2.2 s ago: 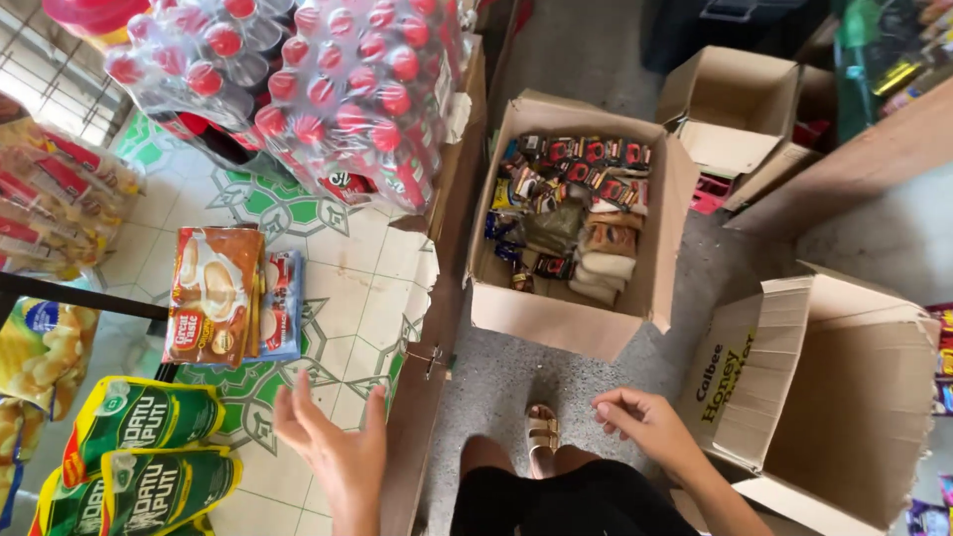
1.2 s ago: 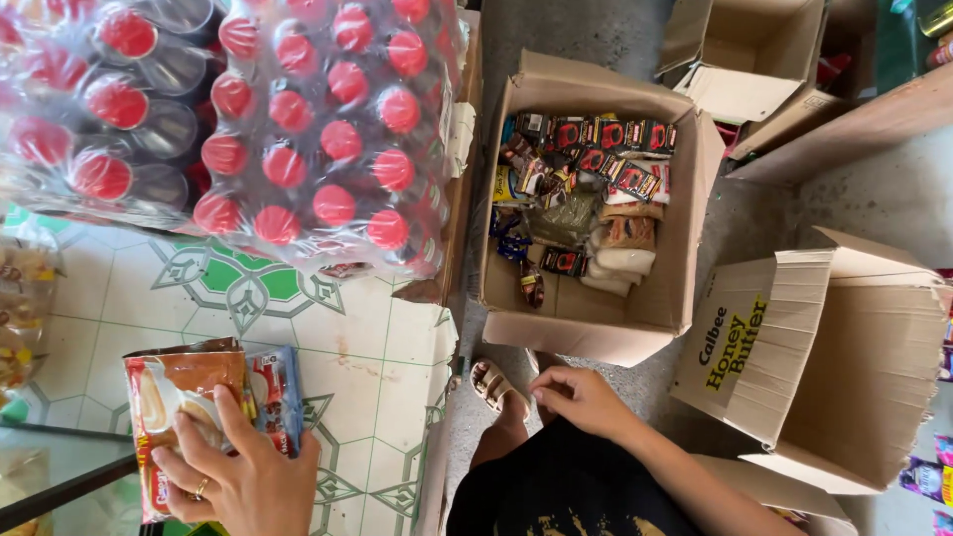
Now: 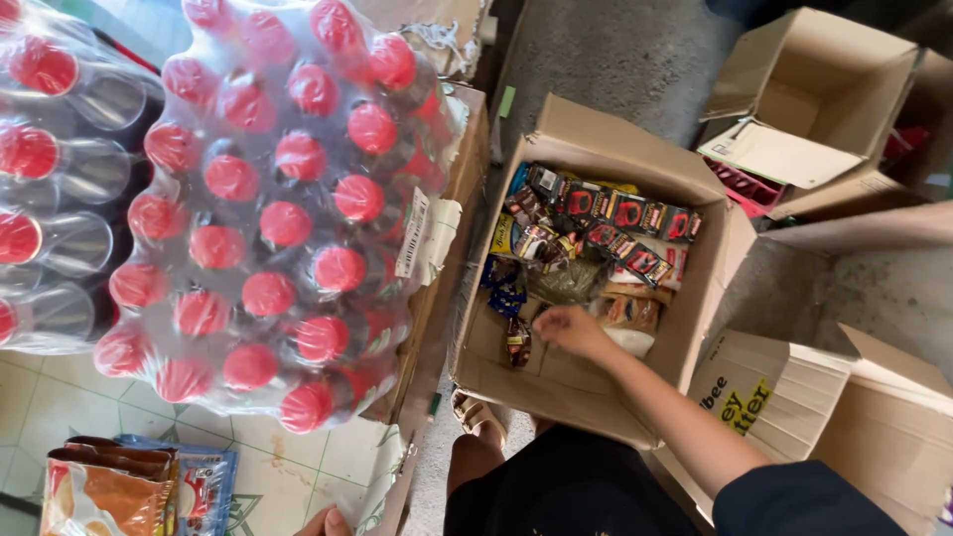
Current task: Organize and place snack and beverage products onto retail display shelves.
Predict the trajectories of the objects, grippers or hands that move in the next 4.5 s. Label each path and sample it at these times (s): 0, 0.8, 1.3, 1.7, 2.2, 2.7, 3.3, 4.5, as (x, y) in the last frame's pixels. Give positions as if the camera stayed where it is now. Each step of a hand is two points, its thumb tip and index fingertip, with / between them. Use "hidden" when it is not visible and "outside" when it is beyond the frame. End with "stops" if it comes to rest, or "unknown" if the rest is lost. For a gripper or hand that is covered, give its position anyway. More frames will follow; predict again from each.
dark brown Great Taste Granules coffee sachet: (542, 247) (553, 270) (491, 405) outside outside outside outside outside
right hand: (539, 332)/(534, 328) (536, 301)/(537, 297) (519, 384)/(528, 380) (437, 507)/(450, 505) outside outside outside outside

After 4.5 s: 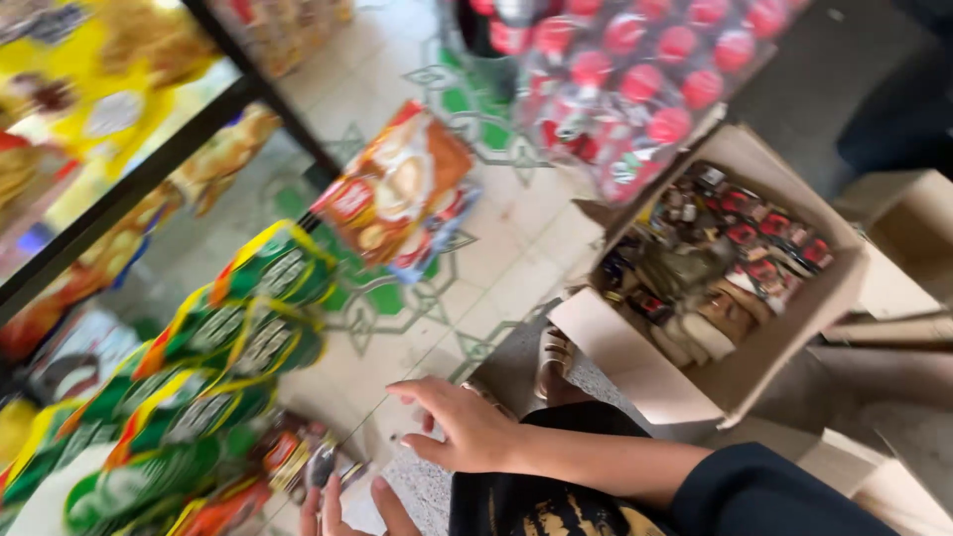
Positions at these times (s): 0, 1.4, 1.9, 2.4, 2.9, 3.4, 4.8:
dark brown Great Taste Granules coffee sachet: hidden (683, 241) (683, 244) (642, 285) (520, 347) (411, 411) (313, 436)
left hand: (378, 479)/(331, 477) (532, 364)/(524, 345) (576, 335)/(568, 319) (593, 333)/(577, 307) (517, 363)/(481, 330) (433, 409)/(411, 413) (346, 465)/(326, 455)
right hand: (414, 443)/(395, 386) (668, 276)/(671, 257) (674, 289)/(681, 289) (649, 348)/(655, 335) (567, 369)/(566, 347) (475, 386)/(474, 377) (363, 409)/(369, 394)

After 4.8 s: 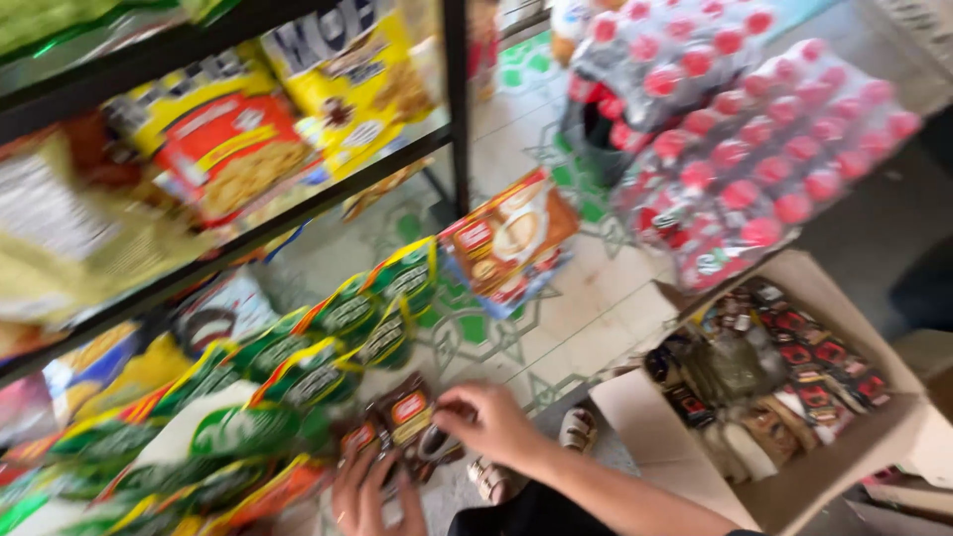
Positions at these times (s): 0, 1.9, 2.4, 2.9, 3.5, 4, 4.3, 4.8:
dark brown Great Taste Granules coffee sachet: hidden (729, 325) (722, 327) (721, 347) (751, 348) (657, 359) (592, 386) (520, 396)
right hand: (443, 415)/(449, 404) (719, 351)/(711, 350) (705, 339)/(722, 350) (715, 368)/(724, 372) (732, 398)/(750, 389) (675, 404)/(681, 374) (608, 362)/(599, 355) (543, 393)/(544, 379)

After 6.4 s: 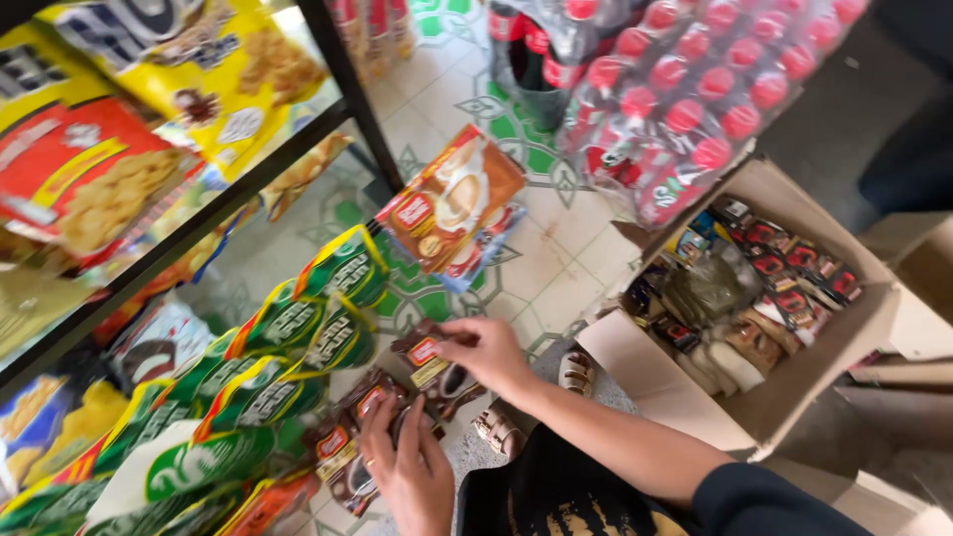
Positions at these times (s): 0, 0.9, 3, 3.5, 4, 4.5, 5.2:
dark brown Great Taste Granules coffee sachet: (438, 366) (441, 343) stops
yellow and blue Birch Tree milk sachet strip: (686, 247) (686, 247) (658, 268) (715, 315) (746, 353) (689, 344) (615, 335)
left hand: (429, 419)/(421, 396) (599, 314)/(609, 302) (569, 276)/(562, 274) (650, 290)/(649, 275) (696, 337)/(700, 278) (659, 350)/(677, 288) (601, 301)/(626, 278)
right hand: (440, 347)/(440, 331) (644, 336)/(635, 332) (653, 288)/(662, 290) (729, 316)/(727, 318) (792, 336)/(781, 336) (720, 329)/(717, 325) (654, 398)/(634, 368)

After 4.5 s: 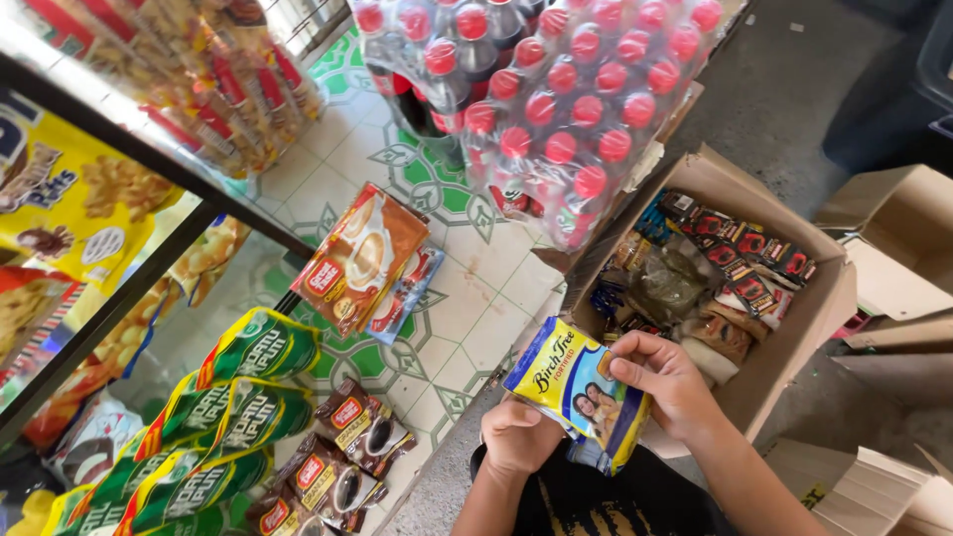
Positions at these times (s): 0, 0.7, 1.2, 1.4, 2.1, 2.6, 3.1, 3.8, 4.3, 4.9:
yellow and blue Birch Tree milk sachet strip: (578, 392) (514, 389) (513, 396) (531, 404) (539, 404) (485, 326) (464, 307) (449, 303) (432, 287) (432, 287)
left hand: (534, 411)/(557, 338) (475, 369)/(507, 336) (428, 350)/(451, 320) (456, 359)/(458, 325) (465, 387)/(513, 350) (423, 334)/(444, 311) (468, 328)/(415, 306) (457, 325)/(413, 302) (457, 356)/(426, 338) (453, 371)/(447, 368)
right hand: (619, 364)/(619, 359) (569, 442)/(554, 410) (620, 457)/(609, 438) (643, 463)/(612, 428) (541, 400)/(544, 345) (491, 313)/(494, 301) (477, 296)/(485, 272) (475, 291)/(483, 253) (556, 301)/(558, 277) (715, 244)/(738, 234)

